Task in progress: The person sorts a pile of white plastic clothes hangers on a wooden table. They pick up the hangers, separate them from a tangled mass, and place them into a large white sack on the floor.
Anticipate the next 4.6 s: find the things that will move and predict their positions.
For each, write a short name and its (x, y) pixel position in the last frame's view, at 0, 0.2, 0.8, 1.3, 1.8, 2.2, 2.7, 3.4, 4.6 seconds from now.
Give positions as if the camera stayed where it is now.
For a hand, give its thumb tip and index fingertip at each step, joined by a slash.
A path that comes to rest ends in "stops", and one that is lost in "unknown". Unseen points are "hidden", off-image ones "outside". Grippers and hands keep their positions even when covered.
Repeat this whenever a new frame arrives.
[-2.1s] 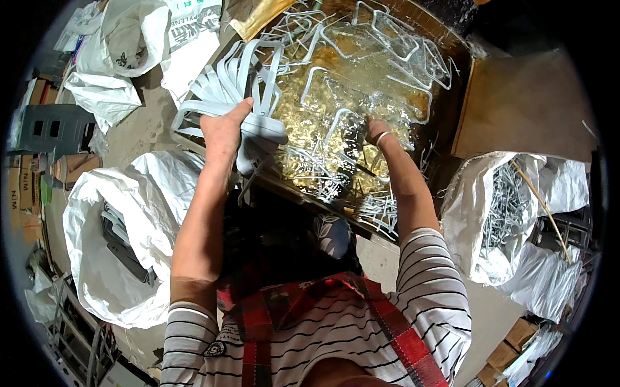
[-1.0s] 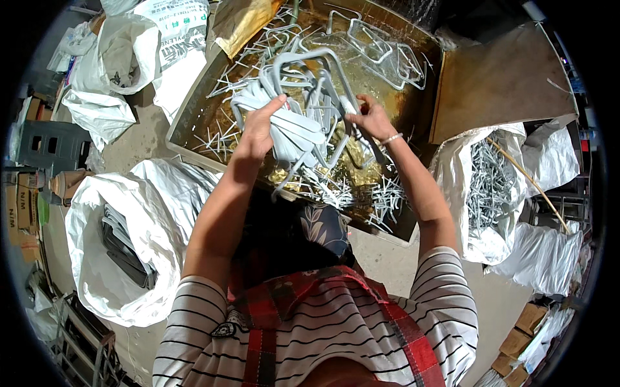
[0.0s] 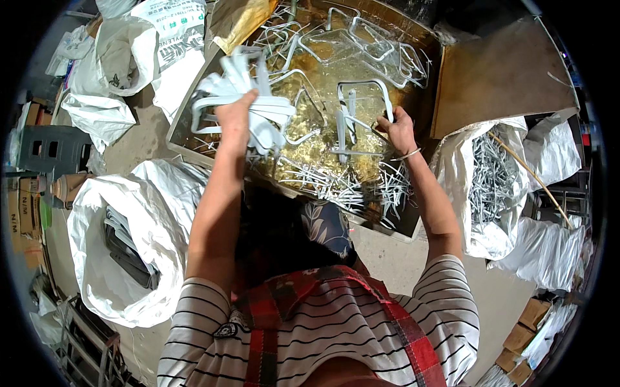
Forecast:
bundle of grey-white plastic hangers: (244, 104) (288, 115) (283, 117) (280, 113) (242, 109) (295, 118) (287, 122) (268, 98) (234, 97)
left hand: (253, 93)/(246, 89) (303, 109)/(302, 102) (288, 117)/(300, 104) (297, 103)/(298, 102) (280, 107)/(261, 115) (306, 119)/(309, 103) (291, 96)/(296, 106) (253, 77)/(268, 77) (201, 80)/(214, 75)
right hand: (377, 118)/(382, 116) (339, 110)/(341, 102) (308, 124)/(313, 105) (303, 142)/(312, 118) (351, 117)/(364, 116) (319, 92)/(335, 81) (311, 94)/(330, 79) (307, 127)/(308, 87) (285, 126)/(308, 100)

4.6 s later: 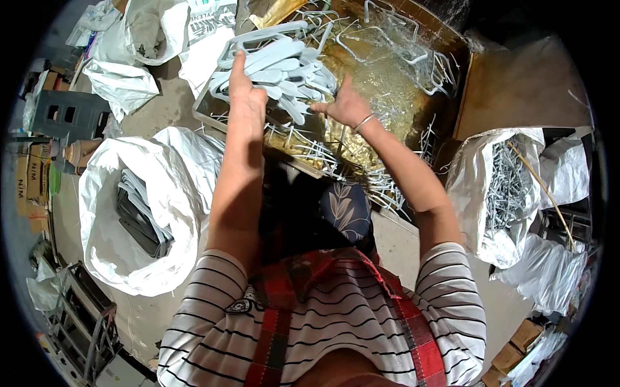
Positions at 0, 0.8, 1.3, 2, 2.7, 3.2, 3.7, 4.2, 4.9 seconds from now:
bundle of grey-white plastic hangers: (273, 72) (272, 56) (325, 67) (315, 82) (311, 96) (307, 111) (312, 118) (299, 106) (74, 207)
left hand: (243, 49)/(255, 48) (228, 51)/(244, 51) (345, 116)/(335, 84) (314, 80)/(315, 78) (299, 74)/(317, 63) (318, 74)/(335, 81) (268, 89)/(307, 77) (242, 83)/(287, 58) (44, 220)/(36, 215)
right hand: (319, 106)/(344, 85) (424, 167)/(421, 160) (365, 50)/(344, 56) (385, 81)/(375, 76) (353, 155)/(342, 105) (340, 151)/(328, 117) (346, 103)/(324, 110) (335, 99)/(328, 96) (139, 144)/(161, 127)

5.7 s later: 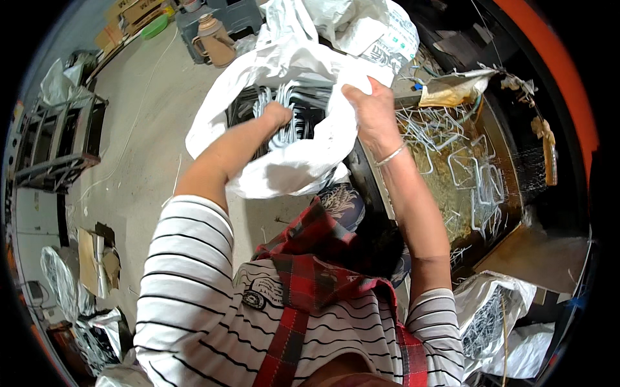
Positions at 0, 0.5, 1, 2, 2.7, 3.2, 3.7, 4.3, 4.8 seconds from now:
bunch of grey-white plastic hangers: hidden hidden hidden (419, 115) (406, 129) (418, 145) (429, 147) (430, 100) (439, 124)
left hand: (285, 112)/(277, 110) (260, 96)/(259, 95) (401, 152)/(408, 147) (426, 117)/(422, 123) (426, 148)/(419, 153) (425, 128)/(426, 140) (428, 116)/(430, 132) (439, 118)/(435, 130) (444, 155)/(440, 146)
right hand: (344, 90)/(343, 79) (400, 139)/(401, 130) (418, 206)/(417, 199) (424, 170)/(420, 156) (429, 169)/(432, 173) (429, 187)/(425, 198) (450, 186)/(447, 183) (478, 176)/(478, 170) (456, 149)/(456, 142)

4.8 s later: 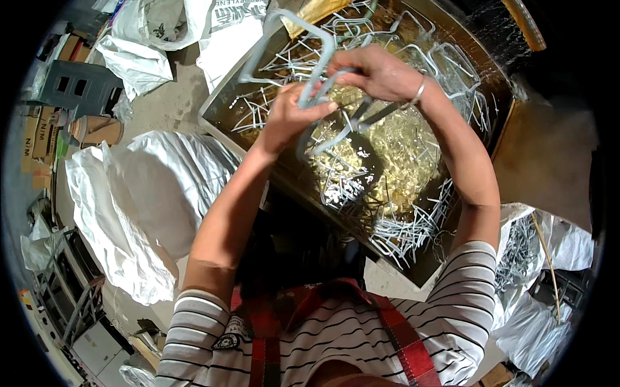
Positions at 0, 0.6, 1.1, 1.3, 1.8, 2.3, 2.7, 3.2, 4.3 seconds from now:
bunch of grey-white plastic hangers: (291, 63) (235, 84) (248, 77) (235, 96) (245, 94) (275, 99) (263, 106) (275, 105) (271, 124)
left hand: (326, 103)/(317, 89) (229, 69)/(240, 77) (267, 86)/(274, 98) (263, 99)/(269, 112) (269, 101)/(274, 111) (291, 110)/(289, 113) (267, 115)/(266, 120) (294, 116)/(291, 121) (290, 95)/(296, 109)
right hand: (342, 80)/(336, 68) (414, 128)/(414, 133) (372, 35)/(382, 35) (364, 54)/(374, 57) (384, 133)/(392, 137) (500, 115)/(497, 124) (471, 133)/(475, 131) (424, 155)/(425, 153) (438, 162)/(448, 157)

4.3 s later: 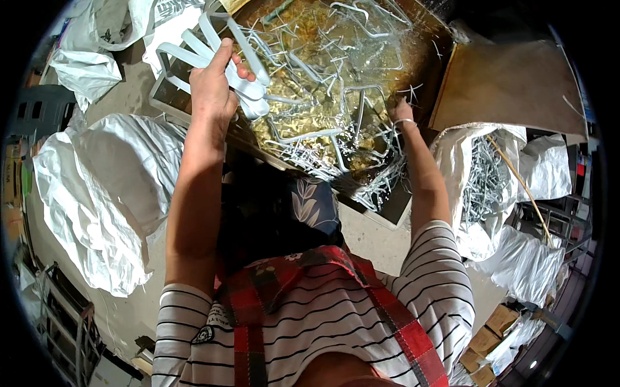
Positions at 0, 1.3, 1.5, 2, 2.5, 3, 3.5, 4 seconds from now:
bunch of grey-white plastic hangers: (218, 68) (210, 81) (244, 90) (241, 63) (300, 62) (252, 49) (274, 70) (242, 64)
left hand: (233, 40)/(239, 52) (253, 61)/(250, 71) (278, 74)/(273, 78) (239, 45)/(244, 46) (314, 68)/(314, 62) (255, 38)/(256, 43) (288, 64)/(291, 63) (228, 38)/(232, 42)
right hand: (391, 106)/(400, 101) (327, 101)/(331, 106) (344, 83)/(345, 89) (385, 109)/(391, 116) (347, 57)/(347, 48) (310, 102)/(314, 96) (368, 48)/(361, 67) (356, 115)/(353, 121)

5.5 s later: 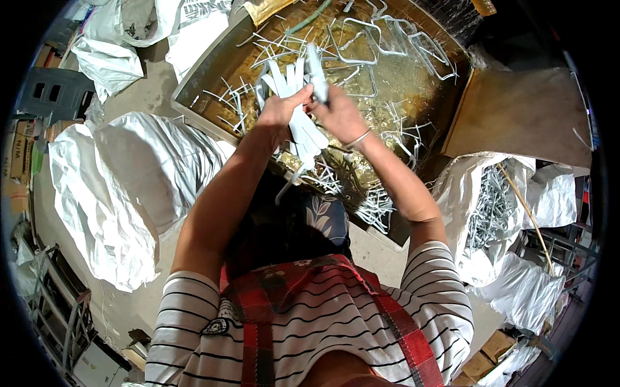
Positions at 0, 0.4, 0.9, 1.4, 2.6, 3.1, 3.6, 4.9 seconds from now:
bunch of grey-white plastic hangers: (294, 106) (282, 98) (316, 71) (237, 80) (244, 94) (307, 114) (288, 91) (310, 93)
left hand: (311, 90)/(309, 96) (271, 77)/(279, 77) (320, 98)/(319, 84) (240, 68)/(239, 70) (263, 87)/(262, 90) (331, 107)/(331, 100) (275, 64)/(282, 66) (331, 111)/(329, 87)
right hand: (317, 103)/(326, 94) (330, 153)/(330, 145) (363, 92)/(368, 96) (372, 144)/(366, 134) (385, 117)/(389, 113) (330, 156)/(319, 138) (318, 162)/(315, 125) (367, 99)/(356, 79)

